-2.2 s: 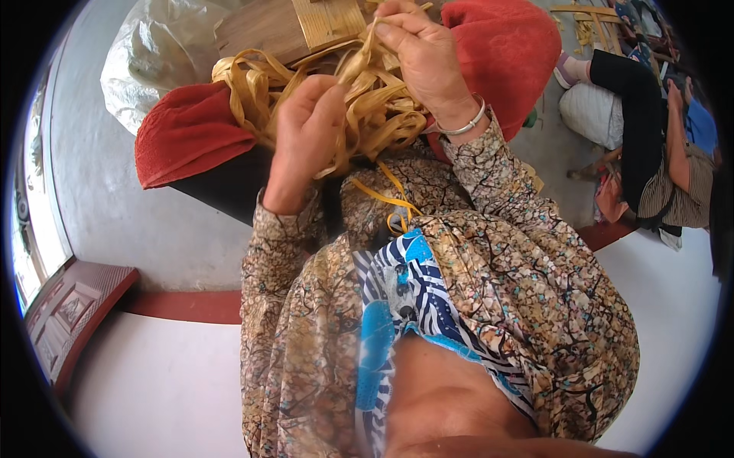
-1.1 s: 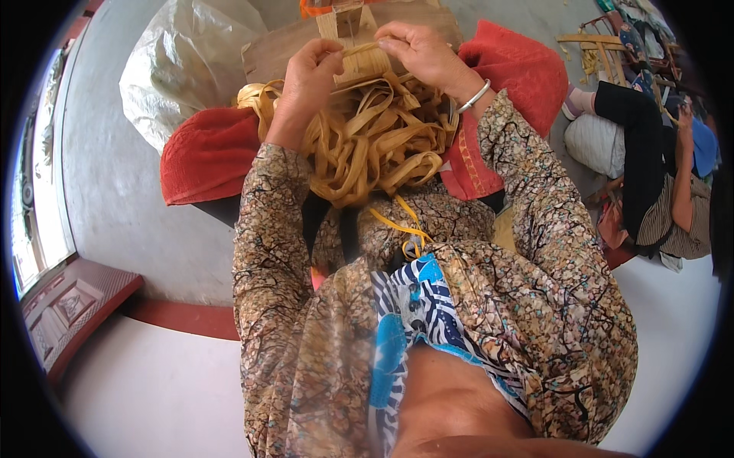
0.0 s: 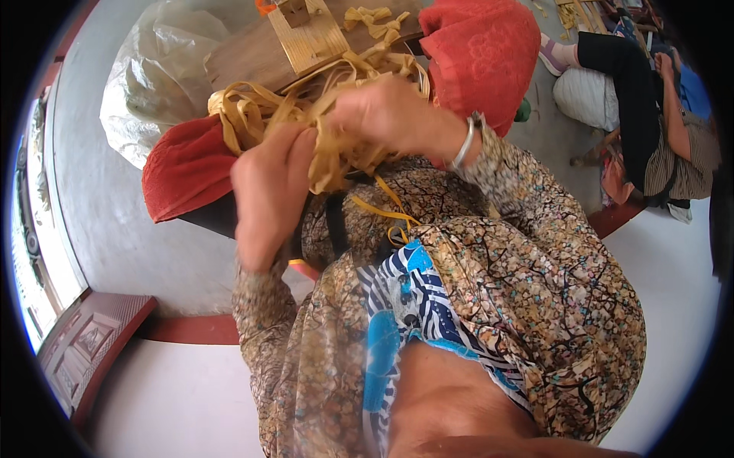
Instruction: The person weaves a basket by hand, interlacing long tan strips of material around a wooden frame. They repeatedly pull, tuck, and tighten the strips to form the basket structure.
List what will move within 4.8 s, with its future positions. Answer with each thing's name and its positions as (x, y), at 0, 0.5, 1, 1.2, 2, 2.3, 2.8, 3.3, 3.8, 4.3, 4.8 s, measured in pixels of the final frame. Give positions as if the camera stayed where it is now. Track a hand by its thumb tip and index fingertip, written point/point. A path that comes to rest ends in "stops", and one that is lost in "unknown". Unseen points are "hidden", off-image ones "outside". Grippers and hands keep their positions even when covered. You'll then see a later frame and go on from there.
long tan strip: (321, 128) (347, 51) (356, 86) (355, 84) (329, 92) (342, 90) (317, 35) (306, 38) (303, 76) (348, 79) (336, 75)
tangled pile of tan strips: (310, 109) (310, 109) (310, 109) (310, 109) (310, 109) (310, 109) (310, 109) (310, 109) (310, 109) (346, 134) (314, 130)
left hand: (307, 133)/(306, 136) (363, 78)/(361, 57) (349, 97)/(347, 81) (365, 98)/(353, 79) (318, 110)/(313, 103) (317, 102)/(321, 100) (292, 37)/(296, 39) (309, 47)/(318, 41) (316, 83)/(324, 78) (330, 83)/(332, 71) (339, 110)/(337, 106)
right hand: (331, 127)/(339, 118) (333, 60)/(327, 50) (352, 84)/(338, 95) (350, 81)/(332, 82) (341, 68)/(335, 53) (362, 82)/(361, 81) (336, 26)/(339, 24) (351, 62)/(342, 60) (395, 68)/(384, 52) (369, 89)/(367, 77) (350, 59)/(339, 59)

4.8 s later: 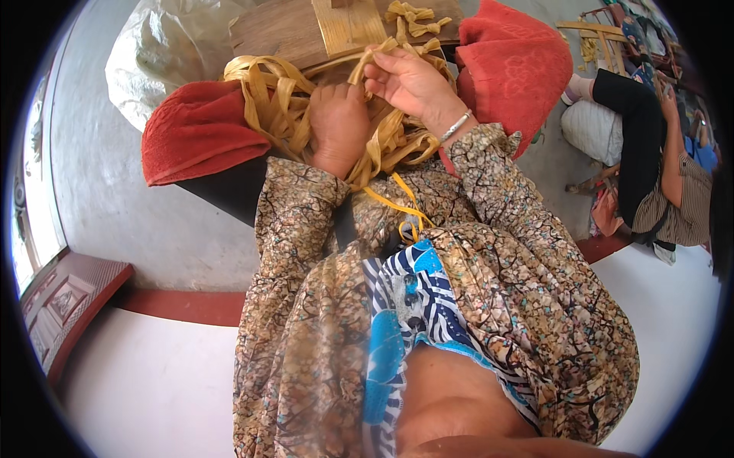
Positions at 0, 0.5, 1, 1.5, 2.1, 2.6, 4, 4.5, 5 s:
long tan strip: (362, 63) (353, 60) (349, 64) (342, 57) (373, 88) (584, 110) (393, 46) (372, 65) (374, 55)
tangled pile of tan strips: (333, 114) (336, 114) (333, 112) (330, 115) (369, 121) stops
left hand: (357, 99)/(357, 94) (364, 99)/(363, 95) (349, 127)/(352, 108) (358, 140)/(361, 127) (399, 109)/(400, 111) (441, 27)/(461, 9) (390, 57)/(382, 57) (344, 92)/(344, 89) (354, 58)/(361, 68)
right hand: (379, 50)/(369, 48) (370, 47)/(367, 51) (366, 49)/(365, 53) (359, 46)/(359, 53) (370, 75)/(382, 70) (536, 125)/(494, 124) (391, 53)/(390, 45) (407, 19)/(392, 13) (388, 47)/(383, 49)

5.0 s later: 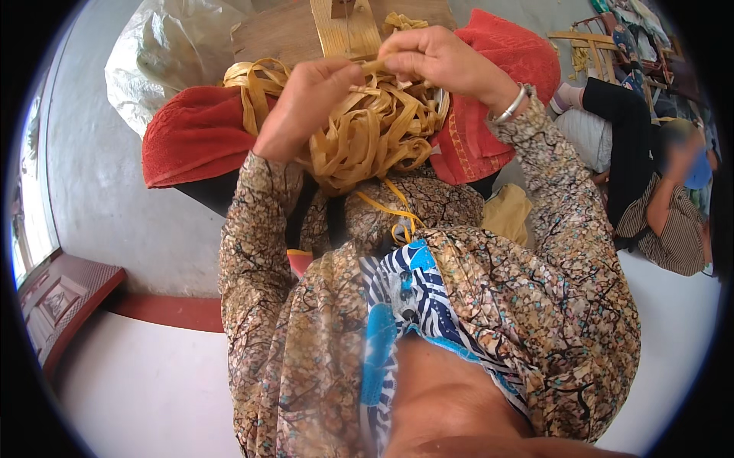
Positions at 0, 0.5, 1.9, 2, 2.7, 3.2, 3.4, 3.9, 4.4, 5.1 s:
long tan strip: (372, 66) (346, 33) (388, 50) (387, 54) (387, 77) (346, 94) (361, 90) (352, 56) (352, 31) (383, 94)
left hand: (353, 69)/(359, 79) (322, 34)/(323, 35) (398, 76)/(400, 66) (392, 78)/(394, 69) (393, 86)/(385, 63) (333, 116)/(327, 111) (349, 102)/(344, 94) (330, 60)/(337, 66) (328, 28)/(334, 32) (360, 103)/(364, 121)
right hand: (386, 59)/(380, 61) (370, 28)/(369, 25) (381, 53)/(376, 42) (380, 55)/(377, 46) (381, 79)/(369, 74) (389, 68)/(381, 62) (367, 83)/(364, 66) (389, 27)/(381, 17) (370, 18)/(366, 20) (376, 59)/(388, 68)

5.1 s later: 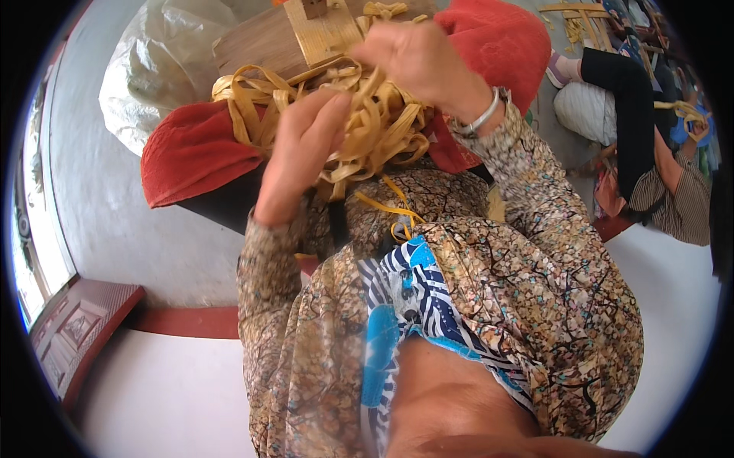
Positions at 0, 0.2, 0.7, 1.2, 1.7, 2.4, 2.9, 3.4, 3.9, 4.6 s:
long tan strip: (367, 87) (377, 268) (356, 47) (367, 73) (352, 65) (373, 108) (329, 27) (308, 38) (364, 162) (366, 45)
left hand: (343, 99)/(351, 117) (368, 217)/(355, 190) (365, 69)/(369, 59) (358, 83)/(355, 64) (332, 79)/(343, 83) (357, 121)/(355, 113) (304, 34)/(310, 37) (295, 39)/(292, 42) (353, 181)/(337, 166) (373, 72)/(376, 64)
right hand: (355, 53)/(370, 60) (389, 262)/(395, 258) (349, 53)/(353, 51) (360, 66)/(345, 77) (361, 43)/(357, 37) (388, 110)/(379, 99) (349, 16)/(347, 16) (365, 27)/(367, 19) (344, 137)/(351, 135) (363, 52)/(360, 33)

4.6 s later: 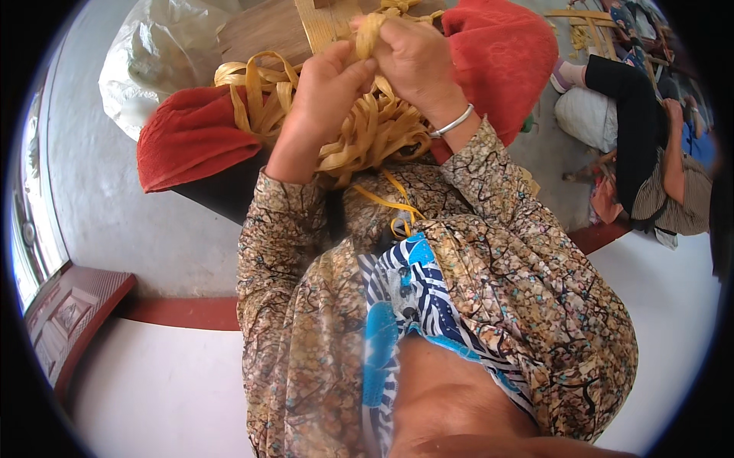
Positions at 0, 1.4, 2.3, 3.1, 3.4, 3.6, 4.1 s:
long tan strip: (368, 34) (357, 77) (332, 19) (356, 70) (358, 106) (360, 104) (363, 97)
bunch of small tan knots: (407, 10) (407, 10) hidden (389, 36) (377, 65) (394, 58) hidden
left hand: (374, 62)/(377, 54) (335, 99)/(333, 94) (307, 24)/(311, 23) (360, 79)/(356, 84) (354, 111)/(351, 111) (357, 109)/(355, 109) (358, 111)/(357, 108)
right hand: (364, 42)/(363, 22) (392, 10)/(378, 10) (355, 9)/(357, 7) outside (381, 79)/(381, 66) (376, 67)/(379, 58) (368, 97)/(369, 76)

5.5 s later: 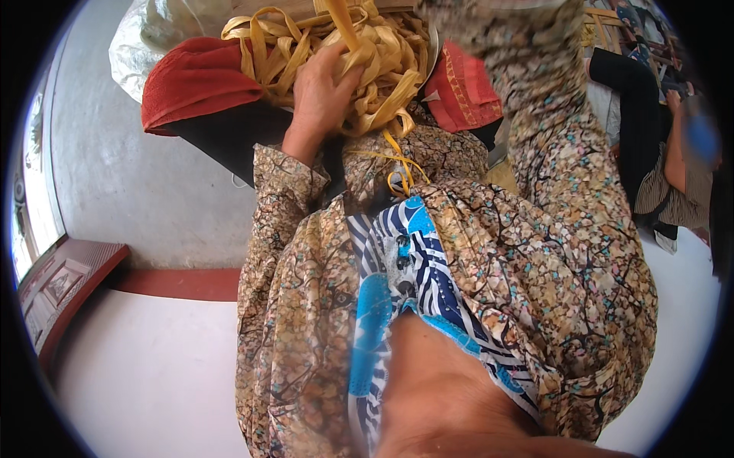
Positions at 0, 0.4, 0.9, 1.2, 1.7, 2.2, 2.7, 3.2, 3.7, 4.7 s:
long tan strip: (342, 23) (351, 22) outside (326, 87) (371, 7) (374, 36) (356, 20) (349, 36) outside (322, 60)
left hand: (358, 66)/(351, 44) (349, 82)/(337, 69) (356, 20)/outside (307, 5)/(325, 16) (373, 33)/(382, 29) (370, 53)/(364, 26) (349, 21)/(350, 22) (327, 54)/(330, 43) outside outside/(316, 4)
right hand: outside outside outside (320, 94)/(315, 99) (360, 8)/outside (372, 31)/(352, 33) (358, 19)/(360, 8) (352, 40)/(349, 27) outside (311, 59)/(313, 80)

